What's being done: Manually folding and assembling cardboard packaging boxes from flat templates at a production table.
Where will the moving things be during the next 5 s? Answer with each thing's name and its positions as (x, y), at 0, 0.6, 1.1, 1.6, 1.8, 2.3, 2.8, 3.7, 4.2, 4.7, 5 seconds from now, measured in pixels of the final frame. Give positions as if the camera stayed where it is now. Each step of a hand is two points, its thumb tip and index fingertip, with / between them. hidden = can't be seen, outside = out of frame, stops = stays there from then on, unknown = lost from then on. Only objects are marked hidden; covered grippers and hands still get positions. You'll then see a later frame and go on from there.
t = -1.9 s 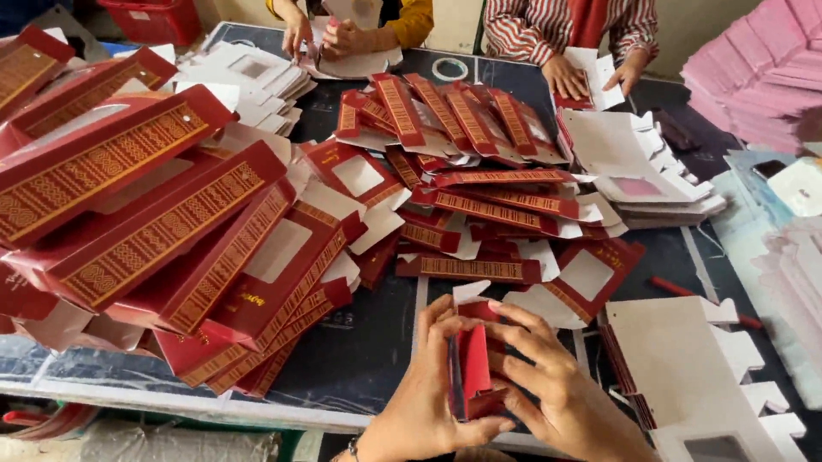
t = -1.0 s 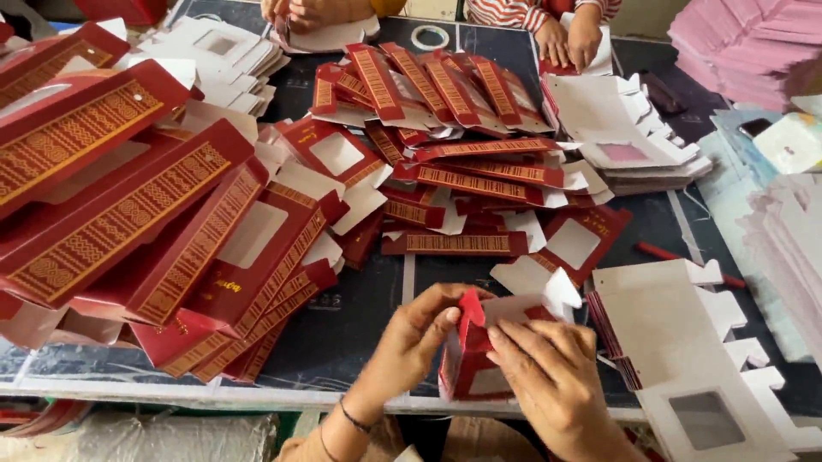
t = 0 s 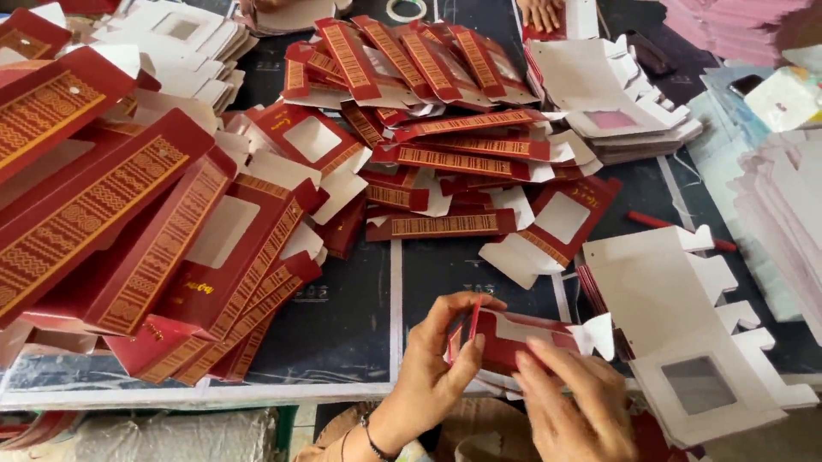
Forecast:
red cardboard box with gold pattern and window: (516, 343) (527, 358) (470, 364) (429, 375) (416, 365) (419, 354) (442, 351) (454, 327) (459, 334) (471, 345) (478, 352)
left hand: (482, 333)/(490, 303) (477, 324)/(501, 302) (469, 302)/(507, 294) (420, 310)/(401, 306) (408, 302)/(388, 307) (392, 296)/(387, 295) (441, 298)/(425, 286) (441, 347)/(431, 338) (458, 384)/(462, 321) (461, 371)/(461, 365) (484, 396)/(476, 372)
right hand: (523, 370)/(526, 356) (549, 392)/(561, 378) (552, 381)/(541, 354) (433, 372)/(420, 331) (418, 410)/(407, 313) (461, 335)/(453, 320) (462, 344)/(466, 337) (483, 367)/(493, 386) (493, 381)/(508, 394) (503, 357)/(503, 367) (507, 379)/(520, 388)

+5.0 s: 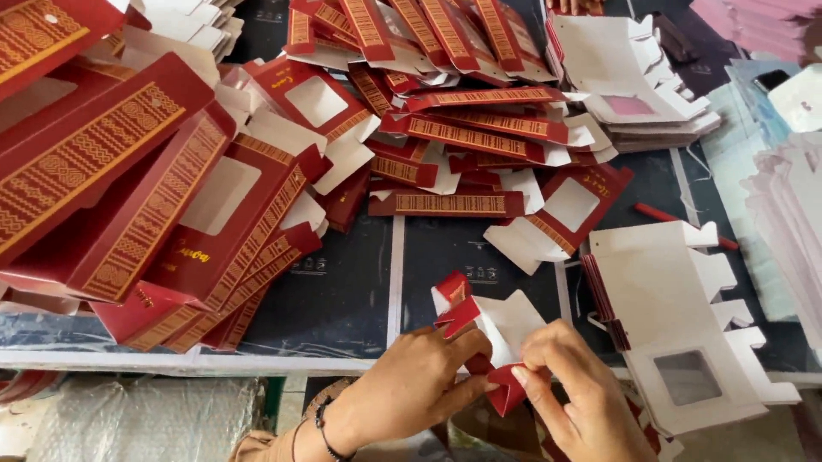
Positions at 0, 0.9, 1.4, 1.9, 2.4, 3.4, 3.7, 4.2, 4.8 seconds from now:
red cardboard box with gold pattern and window: (491, 340) (513, 344) (520, 344) (532, 344) (538, 344) (548, 341) (548, 342) (545, 346) (562, 360)
left hand: (496, 386)/(487, 359) (512, 393)/(509, 366) (523, 403)/(523, 373) (531, 403)/(547, 384) (531, 390)/(537, 373) (542, 369)/(550, 375) (547, 372)/(557, 376) (556, 389)/(565, 351) (571, 409)/(583, 372)
right hand: (519, 369)/(531, 379) (549, 367)/(563, 390) (555, 374)/(573, 401) (559, 374)/(575, 399) (572, 381)/(582, 404) (576, 377)/(580, 386) (571, 378)/(577, 381) (566, 389)/(578, 392) (598, 440)/(568, 392)

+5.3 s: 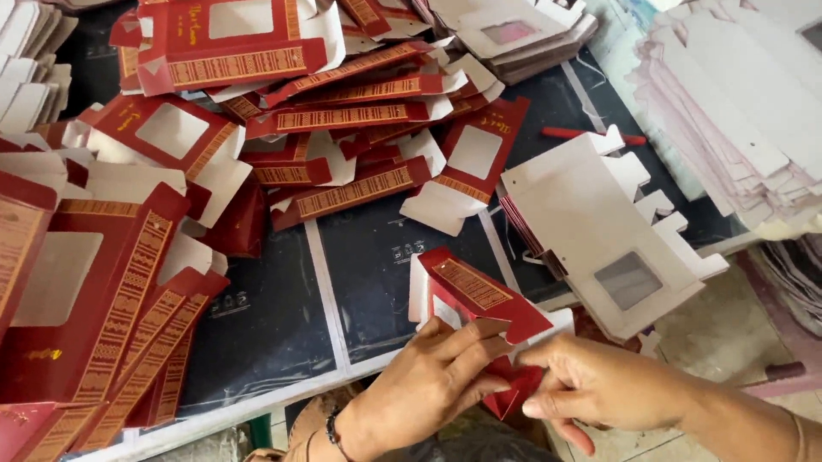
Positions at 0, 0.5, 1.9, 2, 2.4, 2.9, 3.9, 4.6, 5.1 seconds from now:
red cardboard box with gold pattern and window: (493, 329) (481, 307) (452, 301) (451, 299) (456, 293) (470, 298) (454, 296) (411, 303) (381, 326)
left hand: (508, 384)/(514, 338) (461, 362)/(480, 301) (440, 291)/(437, 275) (441, 291)/(439, 272) (449, 290)/(446, 264) (464, 305)/(455, 271) (443, 315)/(439, 279) (407, 341)/(397, 282) (372, 310)/(361, 322)
right hand: (517, 412)/(481, 381) (488, 367)/(458, 368) (477, 312)/(462, 293) (480, 310)/(462, 293) (490, 308)/(466, 290) (489, 313)/(488, 299) (495, 283)/(475, 242) (435, 312)/(434, 301) (406, 338)/(415, 330)

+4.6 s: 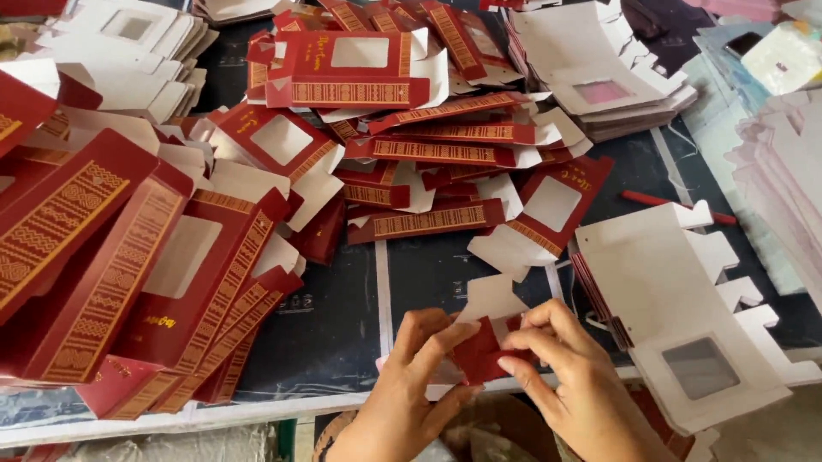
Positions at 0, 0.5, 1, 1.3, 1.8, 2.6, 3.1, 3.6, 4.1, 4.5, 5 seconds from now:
red cardboard box with gold pattern and window: (484, 346) (452, 363) (444, 365) (443, 364) stops
left hand: (477, 384)/(476, 323) (448, 346)/(436, 356) (439, 350)/(430, 363) (439, 351)/(429, 362) (438, 346)/(426, 362) (426, 349)/(430, 349) (438, 349)/(425, 349) (438, 347)/(431, 353) (443, 348)/(435, 354) (435, 350)/(435, 355) (434, 356)/(436, 357)
right hand: (506, 360)/(504, 348) (472, 380)/(483, 373) (458, 384)/(470, 374) (469, 381)/(476, 376) (454, 378)/(466, 381) (451, 375)/(461, 379) (445, 372)/(457, 383) (443, 376)/(453, 385) (442, 377)/(452, 385) (456, 377)/(469, 378) (448, 372)/(466, 380)

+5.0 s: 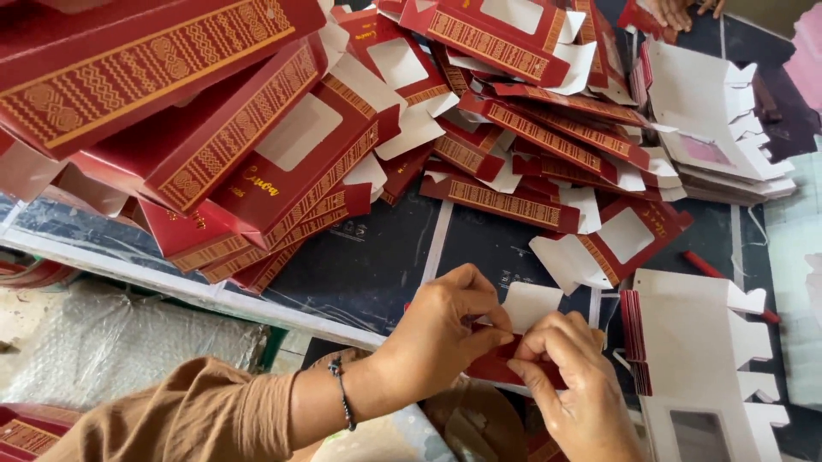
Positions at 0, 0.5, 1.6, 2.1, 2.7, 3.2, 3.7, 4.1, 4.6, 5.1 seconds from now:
red cardboard box with gold pattern and window: (506, 346) (508, 349) (511, 353) (529, 360) (530, 364) (524, 359) (520, 351) (524, 359) (526, 364) (522, 357)
left hand: (508, 335)/(514, 337) (490, 373)/(528, 327) (496, 312)/(519, 305) (548, 454)/(536, 307) (540, 447)/(535, 339) (530, 440)/(519, 325) (527, 434)/(513, 316) (534, 445)/(518, 321) (541, 450)/(526, 333) (532, 441)/(517, 324)
right hand: (512, 355)/(527, 369) (511, 358)/(524, 373) (531, 376)/(552, 370) (550, 377)/(570, 362) (543, 356)/(546, 338) (528, 351)/(537, 319) (538, 352)/(533, 314) (537, 356)/(534, 341) (537, 366)/(526, 343) (535, 360)/(544, 347)

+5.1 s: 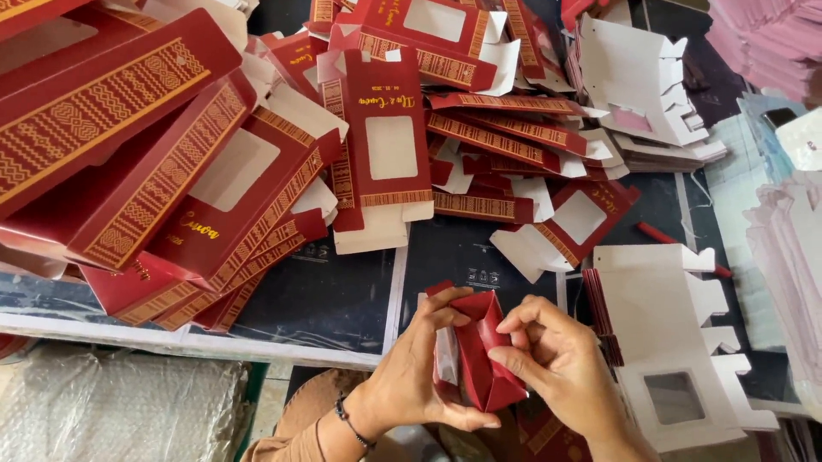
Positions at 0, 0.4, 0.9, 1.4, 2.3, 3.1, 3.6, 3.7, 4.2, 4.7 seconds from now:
red cardboard box with gold pattern and window: (478, 352) (484, 355) (487, 356) (482, 354) (490, 355) (493, 355) (463, 330) (457, 313) (472, 319) (458, 310)
left hand: (491, 433)/(467, 321) (497, 438)/(472, 324) (503, 437)/(477, 320) (499, 435)/(471, 325) (504, 432)/(474, 326) (516, 432)/(485, 307) (400, 313)/(408, 239) (387, 308)/(392, 234) (419, 336)/(411, 261) (368, 288)/(400, 287)
right hand: (494, 352)/(500, 338) (491, 346)/(499, 332) (507, 361)/(515, 343) (517, 389)/(520, 369) (514, 402)/(515, 381) (517, 341)/(527, 333) (543, 364)/(535, 300) (565, 339)/(541, 315) (551, 343)/(544, 315) (562, 355)/(566, 315)

